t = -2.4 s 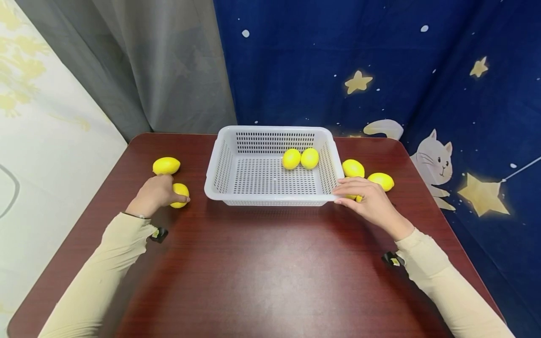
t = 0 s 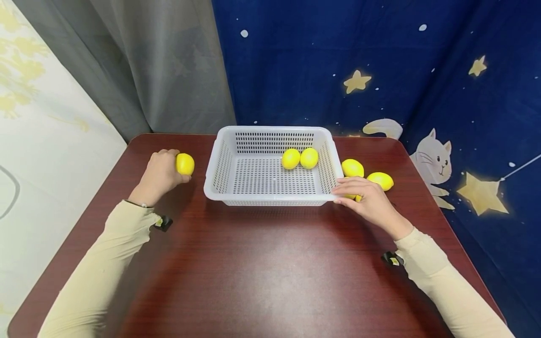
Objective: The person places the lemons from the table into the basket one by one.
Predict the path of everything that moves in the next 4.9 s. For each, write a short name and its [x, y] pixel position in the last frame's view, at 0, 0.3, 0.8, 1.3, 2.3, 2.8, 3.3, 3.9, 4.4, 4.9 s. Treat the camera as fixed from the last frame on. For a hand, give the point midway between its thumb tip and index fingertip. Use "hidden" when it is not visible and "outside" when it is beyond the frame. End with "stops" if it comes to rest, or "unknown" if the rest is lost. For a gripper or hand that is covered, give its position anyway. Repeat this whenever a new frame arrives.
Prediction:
yellow lemon: [184, 164] [183, 155] [187, 150] [196, 144] [214, 138] [222, 137] [228, 136] [238, 135] [247, 133] [252, 133]
left hand: [177, 165] [176, 154] [180, 152] [191, 146] [209, 140] [217, 141] [225, 141] [235, 140] [244, 138] [249, 138]

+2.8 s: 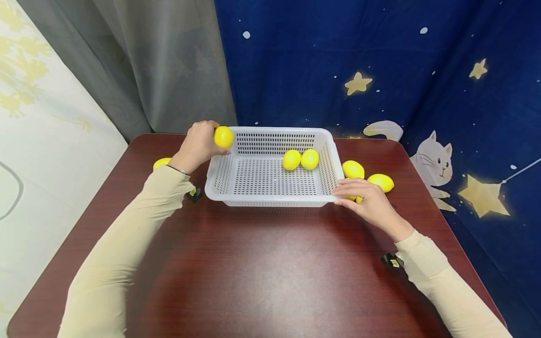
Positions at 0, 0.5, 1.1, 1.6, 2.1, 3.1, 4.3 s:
yellow lemon: [223, 137] [230, 136] [240, 136] [248, 134] [253, 133] [264, 140] [274, 153]
left hand: [218, 141] [226, 141] [236, 140] [245, 139] [250, 139] [262, 141] [271, 157]

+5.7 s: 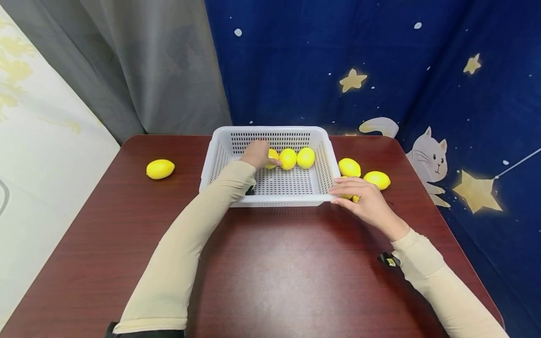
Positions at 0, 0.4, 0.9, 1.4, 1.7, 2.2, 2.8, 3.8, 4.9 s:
left hand: [269, 161] [269, 160] [268, 158] [268, 158] [268, 157] [266, 157] [260, 150] [245, 143] [187, 130]

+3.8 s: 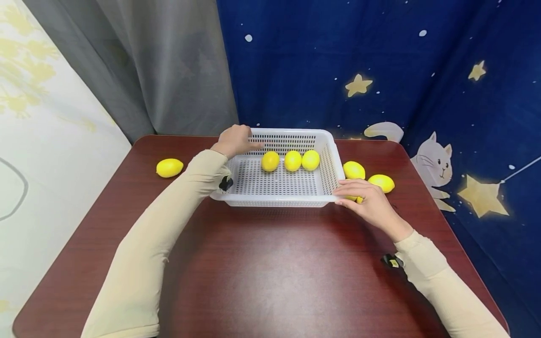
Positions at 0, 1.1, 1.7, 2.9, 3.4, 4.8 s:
left hand: [252, 144] [196, 130] [167, 155] [164, 169] [170, 166] [168, 171]

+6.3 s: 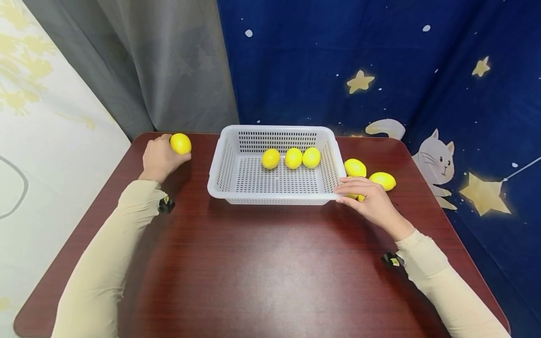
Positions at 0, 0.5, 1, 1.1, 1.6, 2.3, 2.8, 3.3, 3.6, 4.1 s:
yellow lemon: [180, 144] [185, 137] [192, 136] [194, 135] [206, 129] [220, 123] [231, 122] [240, 124] [245, 127] [249, 134]
left hand: [173, 146] [178, 138] [186, 135] [188, 135] [200, 130] [215, 123] [226, 123] [235, 126] [239, 129] [243, 138]

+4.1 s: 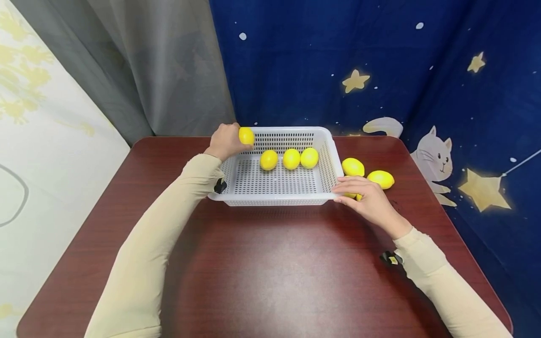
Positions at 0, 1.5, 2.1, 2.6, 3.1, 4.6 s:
yellow lemon: [246, 136] [252, 151] [253, 155] [255, 158] [258, 158] [246, 162]
left hand: [240, 140] [248, 157] [250, 159] [251, 161] [254, 162] [252, 152]

